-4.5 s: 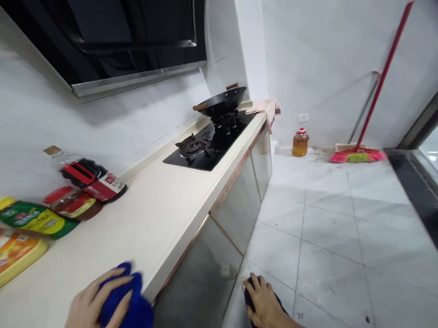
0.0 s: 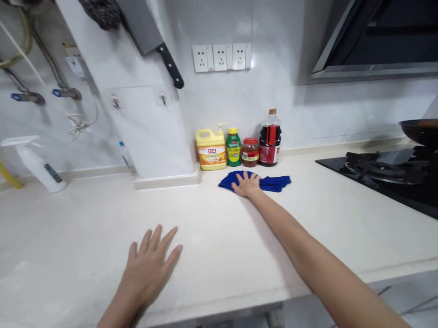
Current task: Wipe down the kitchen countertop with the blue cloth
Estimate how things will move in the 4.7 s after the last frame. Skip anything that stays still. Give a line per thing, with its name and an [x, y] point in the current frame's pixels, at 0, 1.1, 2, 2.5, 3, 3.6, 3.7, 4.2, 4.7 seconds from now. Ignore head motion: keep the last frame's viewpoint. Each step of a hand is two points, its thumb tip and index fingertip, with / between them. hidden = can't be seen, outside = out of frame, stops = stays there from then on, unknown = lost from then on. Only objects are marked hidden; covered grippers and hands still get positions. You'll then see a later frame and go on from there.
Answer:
blue cloth: [252, 181] [304, 226] [229, 252] [249, 248] [367, 217] [248, 199] [231, 203] [224, 252] [263, 259]
left hand: [176, 248]/[174, 229] [169, 242]/[167, 228] [173, 241]/[169, 228] [168, 239]/[166, 227] [171, 240]/[167, 227] [173, 241]/[170, 230] [173, 241]/[170, 229] [159, 253]/[155, 232] [97, 274]/[103, 254]
right hand: [232, 183]/[238, 174] [299, 235]/[288, 216] [216, 271]/[215, 238] [241, 264]/[233, 233] [341, 212]/[340, 199] [231, 201]/[238, 190] [215, 207]/[222, 194] [213, 276]/[206, 240] [256, 277]/[239, 246]

